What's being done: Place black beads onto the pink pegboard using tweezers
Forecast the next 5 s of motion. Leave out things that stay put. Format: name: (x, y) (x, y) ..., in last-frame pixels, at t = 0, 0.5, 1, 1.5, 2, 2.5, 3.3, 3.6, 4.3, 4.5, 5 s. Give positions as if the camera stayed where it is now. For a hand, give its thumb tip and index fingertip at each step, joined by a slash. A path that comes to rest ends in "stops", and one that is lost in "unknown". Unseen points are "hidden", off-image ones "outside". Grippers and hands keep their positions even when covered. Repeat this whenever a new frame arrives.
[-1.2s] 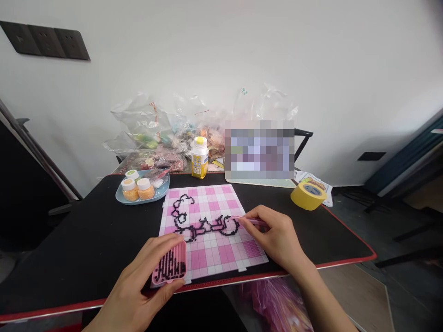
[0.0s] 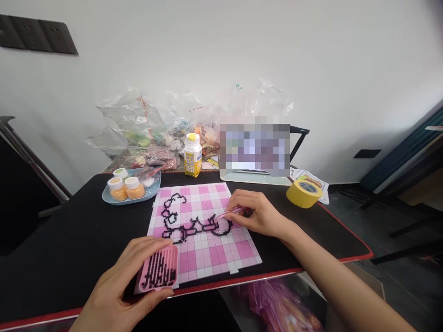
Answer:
pink tweezers: (232, 212) (234, 211) (234, 210) (234, 209) (235, 211) (234, 211) (234, 211) (234, 209) (239, 200) (239, 198) (236, 206)
left hand: (169, 277)/(170, 245) (170, 282)/(169, 247) (171, 283)/(169, 246) (172, 287)/(173, 248) stops
right hand: (225, 215)/(227, 217) (227, 214)/(229, 215) (227, 212)/(230, 213) (227, 213)/(230, 213) (226, 215)/(230, 215) (224, 216)/(228, 216) (223, 216)/(228, 216) (224, 212)/(229, 213) (228, 200)/(235, 203) (228, 198)/(236, 201) (225, 208)/(231, 208)

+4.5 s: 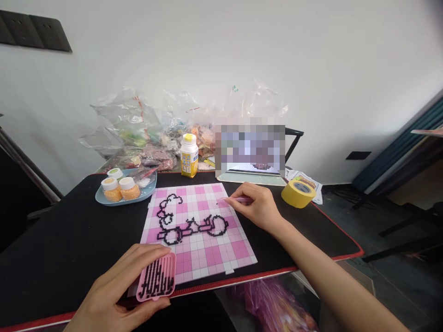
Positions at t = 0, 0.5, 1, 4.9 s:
pink ridged tray of black beads: (156, 278) (157, 275) (162, 276) (165, 271)
pink tweezers: (235, 199) (233, 207) (231, 211) (229, 214)
left hand: (167, 292)/(168, 253) (168, 290)/(168, 250) (171, 287)/(176, 251) (160, 290)/(154, 263)
right hand: (225, 199)/(233, 202) (221, 209)/(228, 209) (220, 215)/(227, 214) (219, 218)/(225, 217)

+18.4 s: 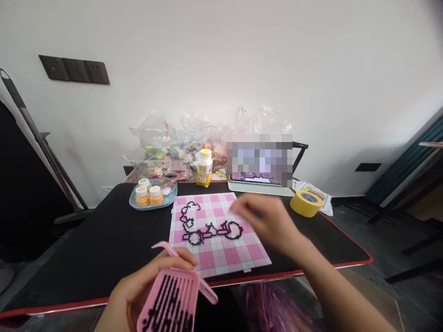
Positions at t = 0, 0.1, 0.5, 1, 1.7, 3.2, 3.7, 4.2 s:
pink ridged tray of black beads: hidden (163, 284) (161, 270) (157, 271) (159, 275) (164, 282) stops
right hand: (228, 207)/(230, 217) (253, 175)/(246, 176) (261, 189)/(254, 182) (263, 188)/(257, 179) (264, 189)/(257, 177) (261, 188)/(255, 179) (262, 188)/(258, 170) (262, 187)/(255, 172)

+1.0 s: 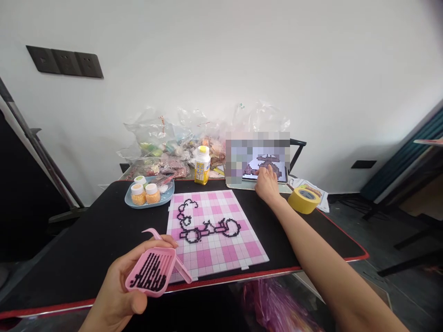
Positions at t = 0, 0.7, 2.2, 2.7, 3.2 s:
pink ridged tray of black beads: (152, 271) (154, 275) (159, 282) stops
left hand: (136, 305)/(169, 249) (146, 304)/(170, 253) outside/(174, 259) outside/(178, 260) outside/(176, 258)

